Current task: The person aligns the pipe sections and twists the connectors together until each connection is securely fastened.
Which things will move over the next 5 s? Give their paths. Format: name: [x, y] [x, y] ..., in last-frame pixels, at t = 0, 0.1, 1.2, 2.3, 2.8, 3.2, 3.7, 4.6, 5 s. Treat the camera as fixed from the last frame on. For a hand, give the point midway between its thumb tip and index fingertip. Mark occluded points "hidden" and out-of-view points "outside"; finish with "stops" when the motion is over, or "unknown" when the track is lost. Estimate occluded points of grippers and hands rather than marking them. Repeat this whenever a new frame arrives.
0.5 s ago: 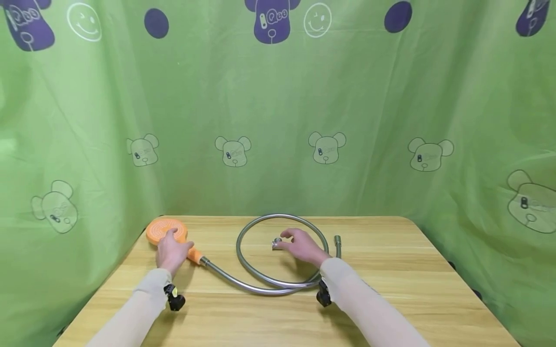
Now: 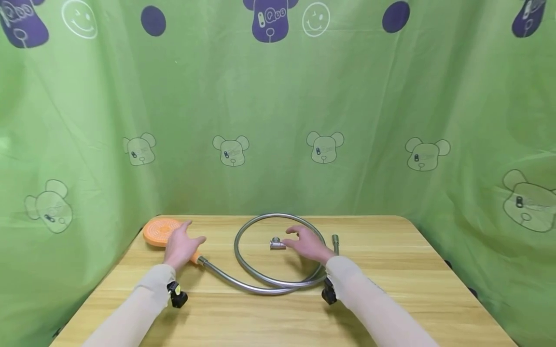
left hand: [213, 226] [219, 225] [254, 228] [261, 231] [261, 232] [263, 232] [267, 234] [280, 238] [286, 238]
right hand: [298, 235] [299, 234] [325, 235] [347, 239] [348, 244] stops

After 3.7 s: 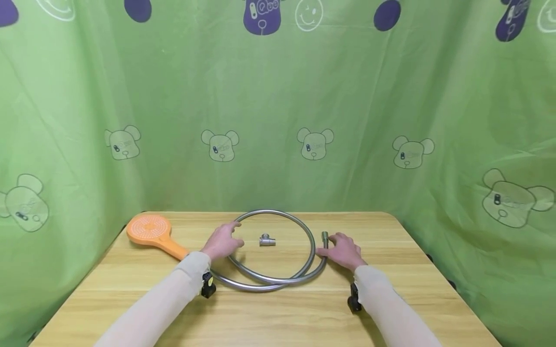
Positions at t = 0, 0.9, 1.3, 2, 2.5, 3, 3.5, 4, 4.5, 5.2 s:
left hand: [257, 231] [270, 235] [276, 235] [277, 240] [278, 240] [281, 242] [281, 242] [277, 237] stops
right hand: [336, 242] [338, 243] [336, 244] [338, 246] [337, 245] [338, 246] [338, 245] [336, 239] [336, 238] [333, 230]

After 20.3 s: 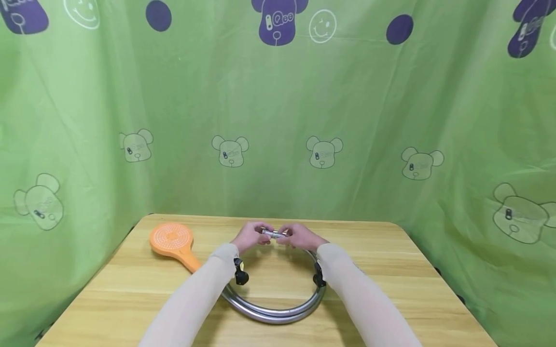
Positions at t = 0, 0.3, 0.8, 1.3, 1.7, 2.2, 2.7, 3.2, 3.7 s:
small metal T-shaped connector: [268, 232] [267, 231] [268, 231] [270, 231] [277, 226] [289, 223] [301, 225] [310, 231] [313, 235]
right hand: [292, 238] [290, 236] [291, 236] [293, 235] [298, 234] [310, 232] [321, 235] [327, 241] [331, 244]

